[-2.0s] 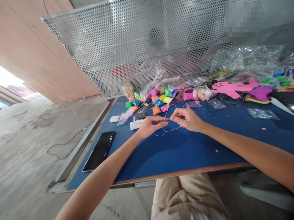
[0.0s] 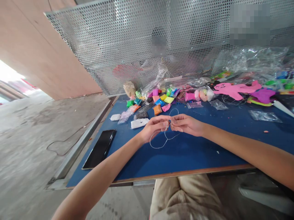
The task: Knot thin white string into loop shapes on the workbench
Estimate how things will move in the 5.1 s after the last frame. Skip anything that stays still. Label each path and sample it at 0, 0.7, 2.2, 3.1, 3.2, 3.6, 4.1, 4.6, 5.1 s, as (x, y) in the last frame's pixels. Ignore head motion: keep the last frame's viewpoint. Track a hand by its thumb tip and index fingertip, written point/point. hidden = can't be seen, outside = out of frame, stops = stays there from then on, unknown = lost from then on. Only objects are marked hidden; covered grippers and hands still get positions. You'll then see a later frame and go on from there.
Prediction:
thin white string: (165, 131) (172, 134) (172, 122) (171, 121) (171, 121) (171, 121) (172, 119) (172, 119) (171, 122)
left hand: (169, 124)/(172, 120) (167, 128)/(169, 119) (172, 125)/(172, 129) (166, 122)/(170, 120) (166, 122)/(170, 120) (168, 123)/(172, 120) (168, 123)/(168, 113) (170, 125)/(170, 119) (170, 120)/(168, 121)
right hand: (172, 123)/(175, 127) (174, 119)/(176, 123) (175, 119)/(175, 122) (172, 116)/(174, 120) (172, 116)/(174, 120) (173, 117)/(174, 121) (175, 117)/(173, 122) (173, 119)/(174, 124) (176, 120)/(171, 122)

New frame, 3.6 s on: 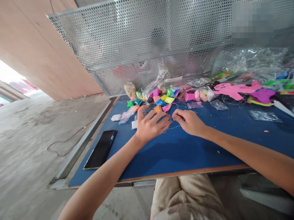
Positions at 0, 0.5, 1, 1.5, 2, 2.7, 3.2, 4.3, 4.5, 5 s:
thin white string: (172, 120) (173, 119) (173, 119) (172, 122) (167, 126) (167, 130) (171, 124) (172, 117) stops
left hand: (168, 123)/(172, 119) (168, 123)/(169, 113) (171, 125)/(171, 118) (171, 120)/(168, 121) (168, 120)/(172, 120) (169, 122)/(169, 124) (168, 120)/(170, 119) (170, 122)/(169, 113) stops
right hand: (174, 117)/(175, 120) (176, 117)/(173, 121) (173, 118)/(174, 124) (176, 120)/(172, 122) (174, 120)/(177, 127) (172, 124)/(174, 130) (176, 121)/(175, 125) (173, 115)/(178, 123) stops

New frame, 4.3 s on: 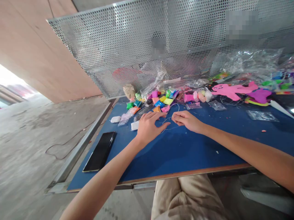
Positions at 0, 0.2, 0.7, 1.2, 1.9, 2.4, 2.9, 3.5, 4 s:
thin white string: (170, 119) (170, 121) (170, 120) (170, 122) (171, 122) (170, 122) (168, 132) (167, 135) (169, 129)
left hand: (169, 123)/(168, 114) (168, 123)/(168, 113) (169, 122)/(168, 114) (168, 120)/(166, 109) (165, 123)/(168, 120) (169, 120)/(163, 112) (167, 126)/(172, 118) (172, 130)/(170, 126) (174, 131)/(169, 128)
right hand: (172, 116)/(177, 124) (171, 118)/(176, 125) (171, 117)/(176, 125) (172, 119)/(175, 125) (171, 120)/(175, 126) (173, 120)/(173, 123) (176, 123)/(185, 129) (173, 128)/(180, 134) (175, 126)/(181, 133)

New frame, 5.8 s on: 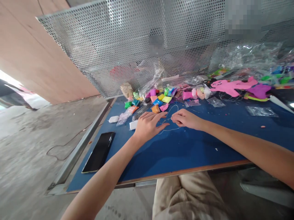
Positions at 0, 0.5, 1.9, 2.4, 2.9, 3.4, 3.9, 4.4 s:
thin white string: (169, 121) (169, 121) (169, 122) (170, 122) (169, 120) (168, 123) (166, 115) (161, 117)
left hand: (168, 124)/(168, 114) (165, 123)/(166, 124) (169, 121)/(170, 122) (169, 121)/(170, 122) (167, 120)/(167, 119) (164, 119)/(165, 121) (156, 110)/(149, 100) (153, 110)/(158, 112)
right hand: (172, 118)/(182, 123) (171, 120)/(178, 126) (173, 122)/(179, 125) (174, 121)/(179, 124) (172, 121)/(177, 126) (172, 116)/(167, 116) (175, 105)/(173, 110) (171, 113)/(168, 116)

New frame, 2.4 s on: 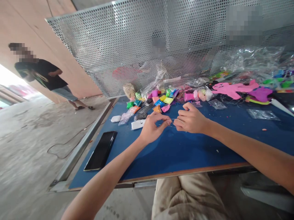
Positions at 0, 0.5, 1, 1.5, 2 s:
thin white string: (172, 123) (171, 121) (170, 123) (167, 116) (163, 118)
left hand: (171, 121)/(172, 123) (169, 121)/(169, 120) (166, 120)/(167, 121) (159, 111)/(151, 101) (156, 110)/(160, 112)
right hand: (176, 122)/(181, 125) (174, 122)/(178, 127) (175, 116)/(169, 117) (177, 106)/(175, 111) (173, 113)/(170, 116)

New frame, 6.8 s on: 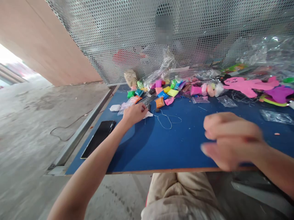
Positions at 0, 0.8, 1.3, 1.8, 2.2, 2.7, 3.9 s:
thin white string: (164, 121) (163, 122) (169, 109) (171, 114) (171, 116) (175, 118) (186, 104)
left hand: (147, 110)/(145, 111) (152, 106)/(151, 106) (159, 103)/(159, 107) (170, 108)/(169, 104) (170, 109)/(170, 110) (167, 107)/(169, 107) (153, 103)/(156, 105)
right hand: (201, 134)/(187, 137) (166, 119)/(168, 118) (178, 106)/(181, 107) (177, 110)/(175, 108) (175, 113)/(172, 115) (176, 117)/(172, 118) (190, 96)/(184, 97)

